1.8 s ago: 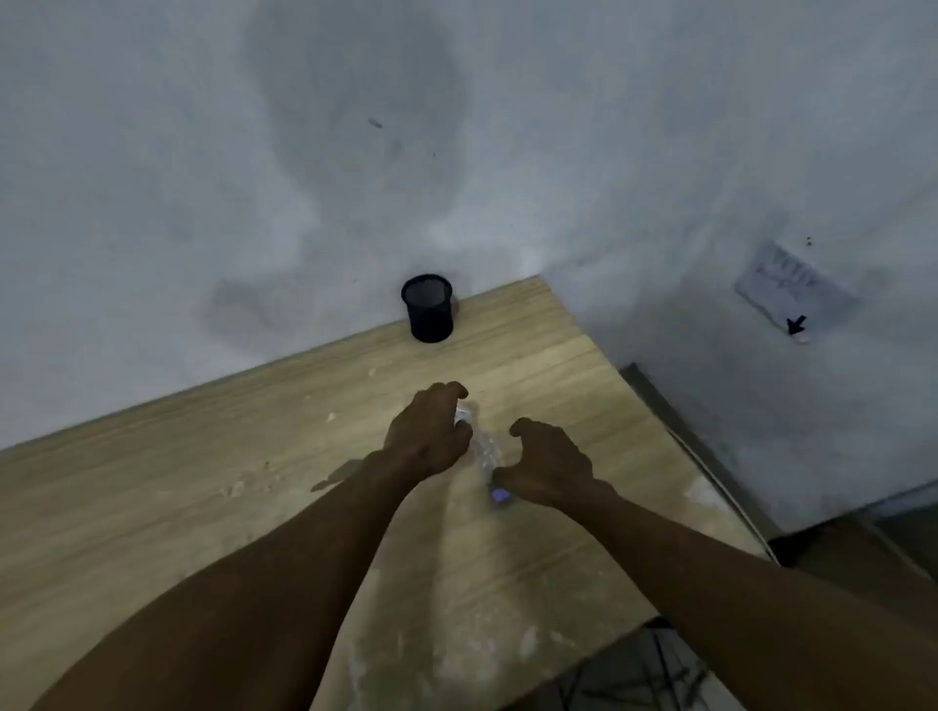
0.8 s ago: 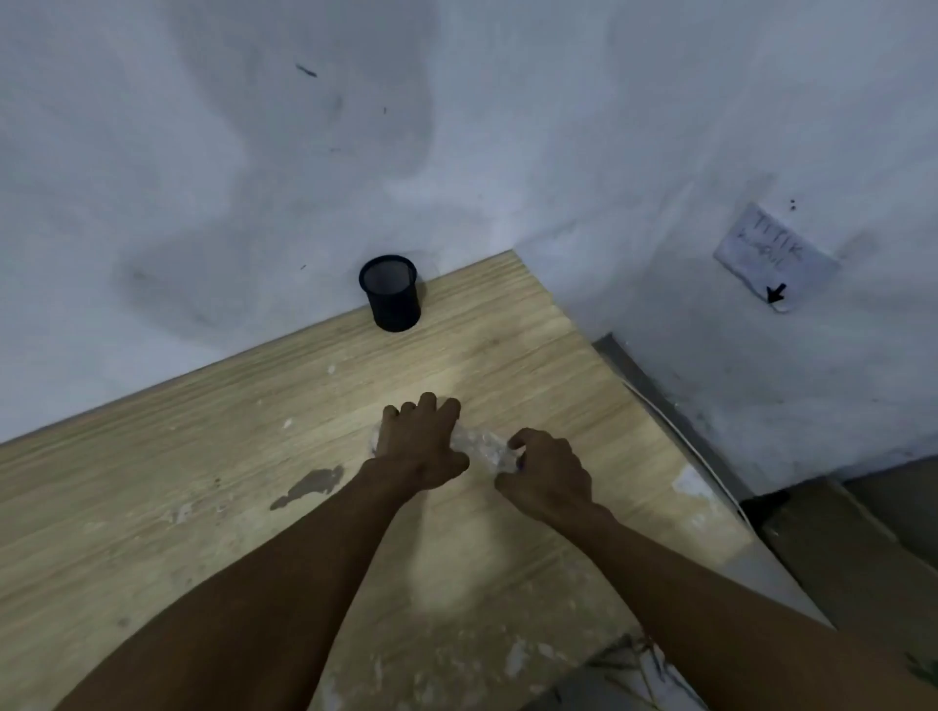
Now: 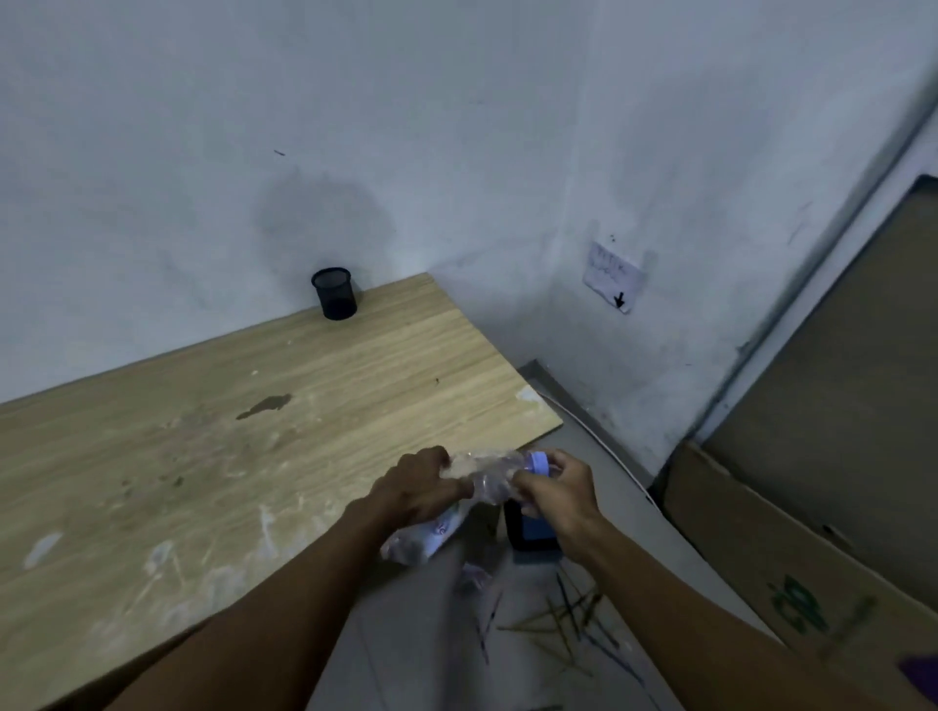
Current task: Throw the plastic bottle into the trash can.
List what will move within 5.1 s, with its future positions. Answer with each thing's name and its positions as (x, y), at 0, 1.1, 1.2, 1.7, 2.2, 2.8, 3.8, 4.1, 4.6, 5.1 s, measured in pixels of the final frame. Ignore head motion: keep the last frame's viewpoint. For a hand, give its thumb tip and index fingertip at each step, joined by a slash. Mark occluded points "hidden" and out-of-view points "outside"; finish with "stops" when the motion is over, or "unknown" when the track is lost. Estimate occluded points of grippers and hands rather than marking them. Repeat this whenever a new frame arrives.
crushed clear plastic bottle with green label: (481, 475) (651, 522) (656, 517) (625, 549) (587, 539) (571, 541) hidden hidden hidden hidden
clear plastic bottle with red and white label: (425, 537) (425, 537) (425, 537) (425, 537) (425, 537) (425, 537) (425, 537) (425, 537) (508, 584) (497, 577)
blue trash can swing lid: (536, 528) (536, 528) (536, 528) (536, 528) (536, 528) (543, 505) stops
left hand: (476, 486)/(452, 465) (651, 554)/(610, 518) (663, 547)/(619, 512) (605, 573)/(574, 538) (563, 553)/(560, 542) (542, 555)/(539, 540) (542, 557)/(539, 535) (542, 558)/(540, 539) (498, 584)/(486, 568) (477, 590)/(461, 580)
right hand: (510, 476)/(520, 466) (684, 524)/(691, 508) (688, 515)/(696, 498) (655, 539)/(658, 525) (609, 535)/(616, 524) (584, 547)/(583, 534) (553, 529)/(547, 524) (556, 534)/(553, 529) (554, 536)/(546, 516) (553, 535)/(547, 512)

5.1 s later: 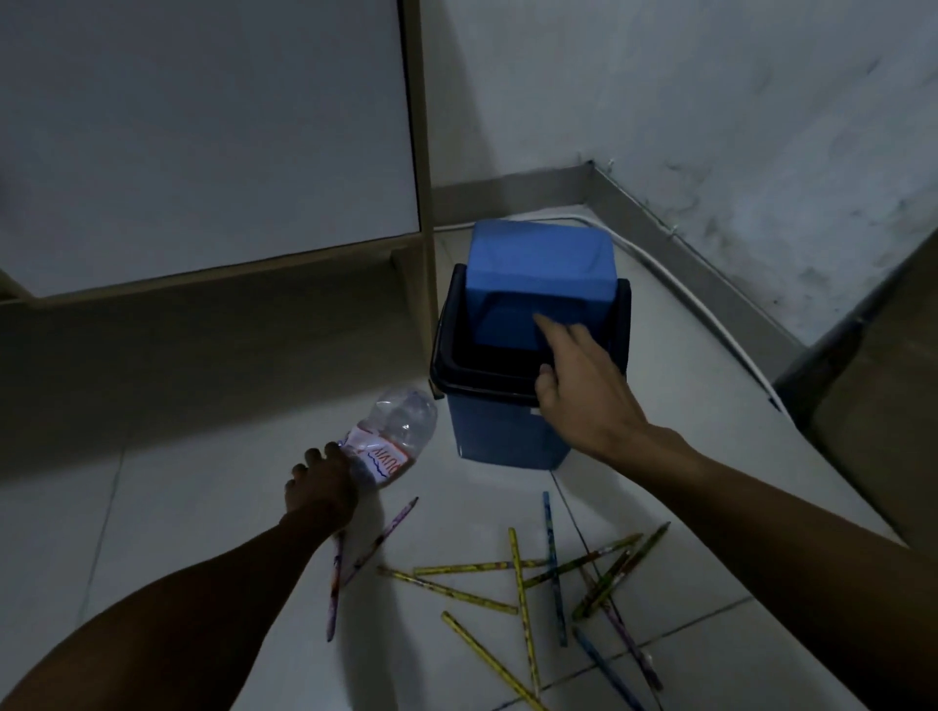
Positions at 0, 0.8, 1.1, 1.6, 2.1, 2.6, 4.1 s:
clear plastic bottle with red and white label: (381, 444) (385, 398) (477, 332) (541, 338) (536, 360) (535, 359) hidden
blue trash can swing lid: (541, 281) (540, 278) (540, 274) (547, 248) (545, 266) (547, 273) (548, 284)
left hand: (358, 478)/(332, 454) (319, 420)/(336, 359) (450, 320)/(431, 325) (558, 332)/(523, 325) (521, 357)/(507, 347) (525, 338)/(511, 314) (503, 291)/(498, 247)
right hand: (543, 363)/(539, 305) (574, 376)/(549, 306) (583, 390)/(568, 295) (583, 400)/(570, 292) (579, 411)/(558, 324) (575, 422)/(552, 348) (447, 385)/(493, 380)

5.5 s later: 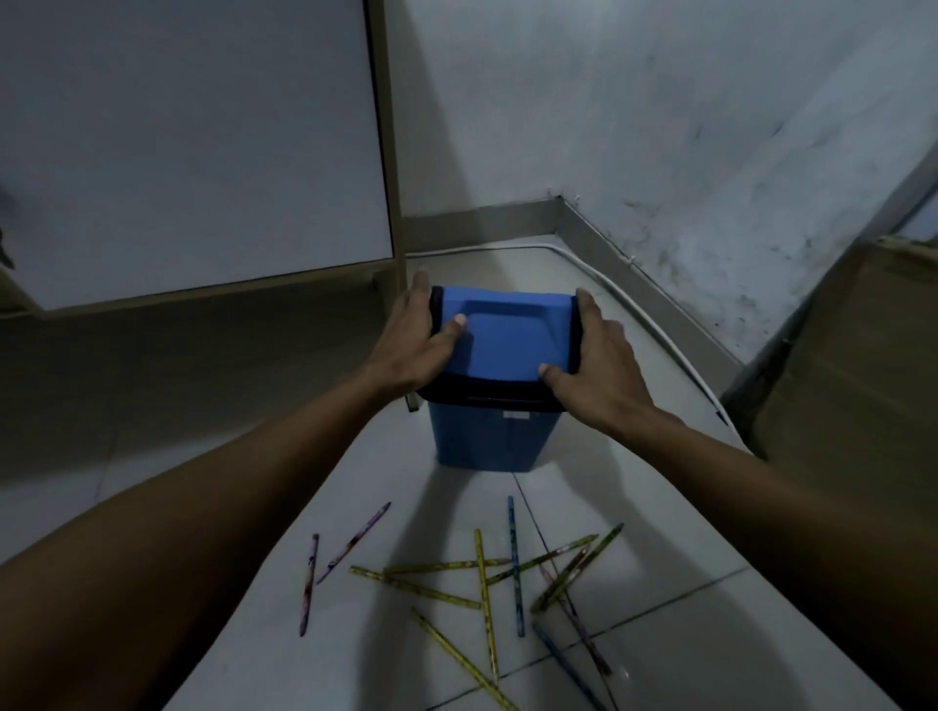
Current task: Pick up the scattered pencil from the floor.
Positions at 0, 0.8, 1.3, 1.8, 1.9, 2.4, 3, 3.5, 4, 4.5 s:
bunch of pink, blue and yellow pencils: (355, 541) (355, 541) (350, 544) (356, 515) (376, 509) (442, 563) (558, 604) (583, 643) (619, 653) (644, 658)
left hand: (466, 313)/(438, 275) (314, 557)/(297, 574) (306, 590)/(286, 593) (255, 540)/(253, 534) (262, 524)/(265, 514) (435, 539)/(431, 532) (459, 677)/(468, 653) (509, 614)/(506, 619) (507, 581)/(532, 568) (565, 555)/(566, 549)
right hand: (541, 369)/(577, 295) (407, 543)/(407, 539) (353, 520)/(385, 513) (357, 498)/(360, 513) (377, 488)/(373, 501) (443, 521)/(425, 542) (550, 549)/(547, 589) (580, 563)/(562, 596) (634, 595)/(619, 625) (649, 592)/(635, 613)

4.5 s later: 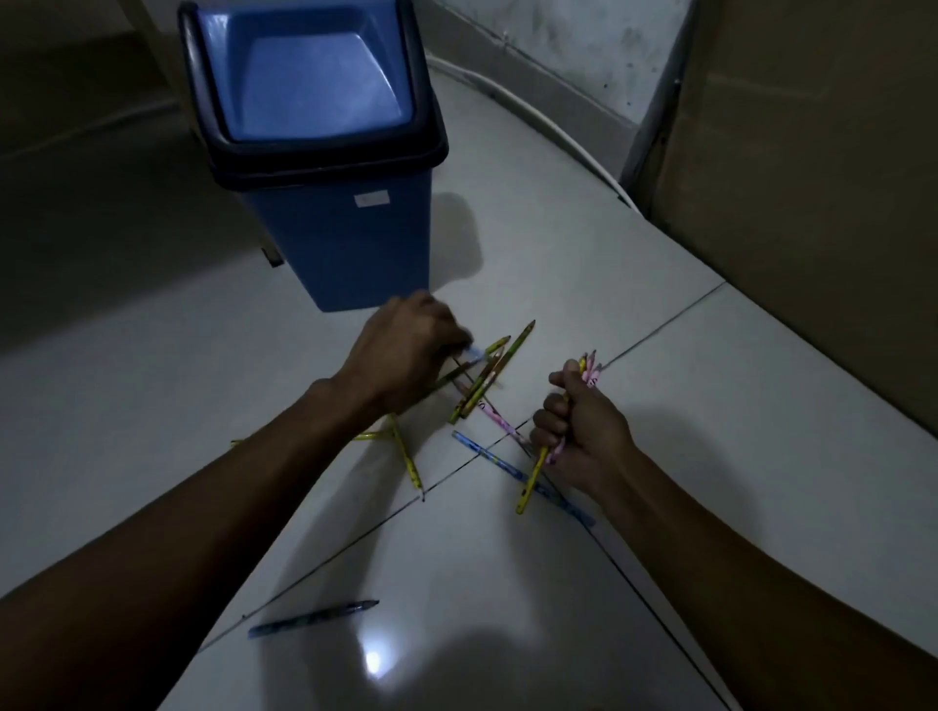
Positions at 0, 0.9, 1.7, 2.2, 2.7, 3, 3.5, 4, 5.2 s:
bunch of pink, blue and yellow pencils: (564, 418) (583, 426) (617, 443) (610, 443) (578, 440) (555, 422) (486, 391) (436, 389) (463, 365)
bunch of mostly yellow pencils: (490, 372) (490, 372) (515, 327) (485, 310) (438, 339) (416, 333) (281, 377) (237, 415) (328, 558)
left hand: (464, 342)/(468, 342) (478, 344)/(483, 348) (538, 332)/(516, 323) (510, 277)/(504, 287) (461, 347)/(440, 337) (434, 319)/(433, 334) (309, 335)/(322, 335) (299, 365)/(275, 380) (364, 572)/(350, 571)
right hand: (563, 361)/(552, 384) (588, 364)/(578, 392) (608, 384)/(601, 403) (601, 381)/(595, 402) (562, 380)/(554, 401) (508, 390)/(529, 403) (461, 403)/(482, 385) (389, 406)/(412, 398) (442, 365)/(441, 348)

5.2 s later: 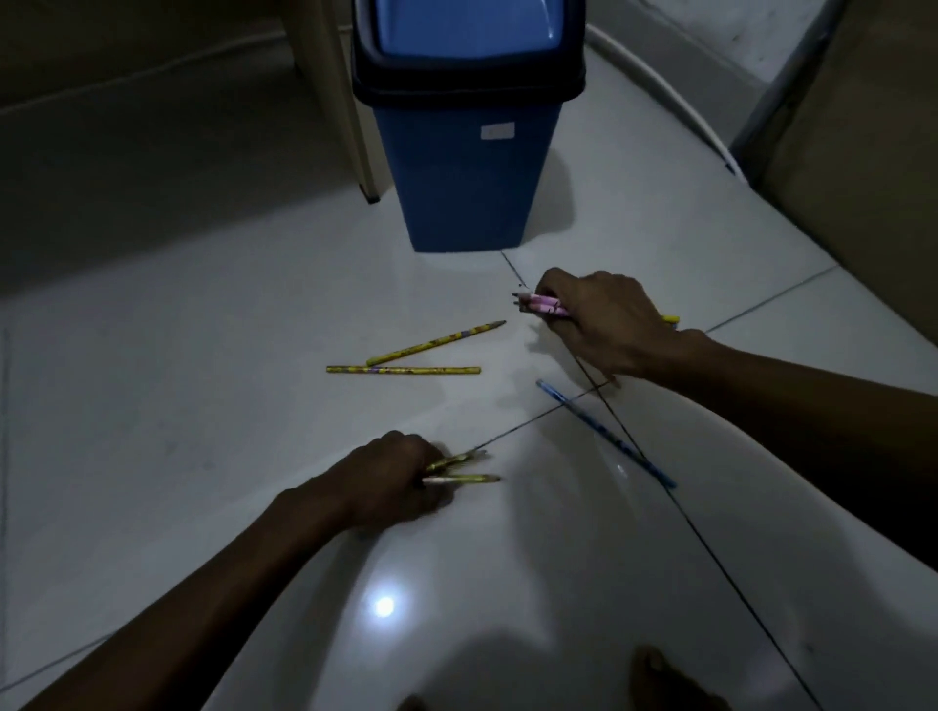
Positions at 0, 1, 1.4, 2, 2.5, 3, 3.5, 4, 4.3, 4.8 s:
bunch of pink, blue and yellow pencils: (569, 309) (591, 393) (595, 368) (513, 330) (470, 321) (472, 290) (454, 307) (437, 227) (427, 115) hidden
bunch of mostly yellow pencils: (425, 474) (398, 315) (433, 354) (347, 321) (276, 384) (308, 315) (336, 311) (299, 236) (226, 141) hidden
left hand: (450, 494)/(435, 493) (455, 326)/(424, 336) (450, 371)/(439, 349) (378, 275)/(392, 291) (285, 317)/(301, 343) (357, 319)/(354, 321) (395, 295)/(396, 317) (349, 178)/(365, 209) (289, 54)/(315, 95) unknown
right hand: (543, 309)/(542, 293) (553, 417)/(580, 396) (571, 360)/(593, 359) (472, 328)/(493, 336) (453, 341)/(456, 315) (447, 325)/(442, 320) (391, 259)/(397, 271) (394, 151)/(397, 179) (400, 20)/(392, 36) unknown

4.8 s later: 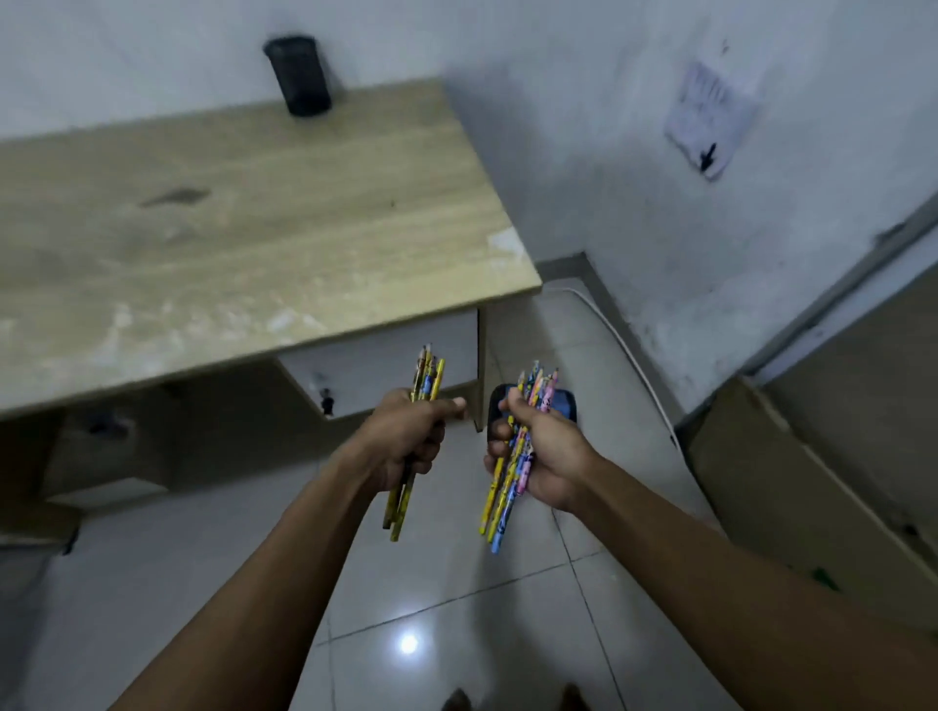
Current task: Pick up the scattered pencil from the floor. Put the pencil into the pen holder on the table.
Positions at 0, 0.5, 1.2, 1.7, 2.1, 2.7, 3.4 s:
bunch of pink, blue and yellow pencils: (517, 454) (431, 228) (300, 3) outside outside outside outside
bunch of mostly yellow pencils: (413, 440) (211, 223) (131, 20) outside outside outside outside
left hand: (461, 406)/(452, 414) (292, 159)/(293, 183) outside outside outside outside outside
right hand: (509, 392)/(502, 413) (401, 113)/(383, 143) outside outside outside outside/(283, 3) outside

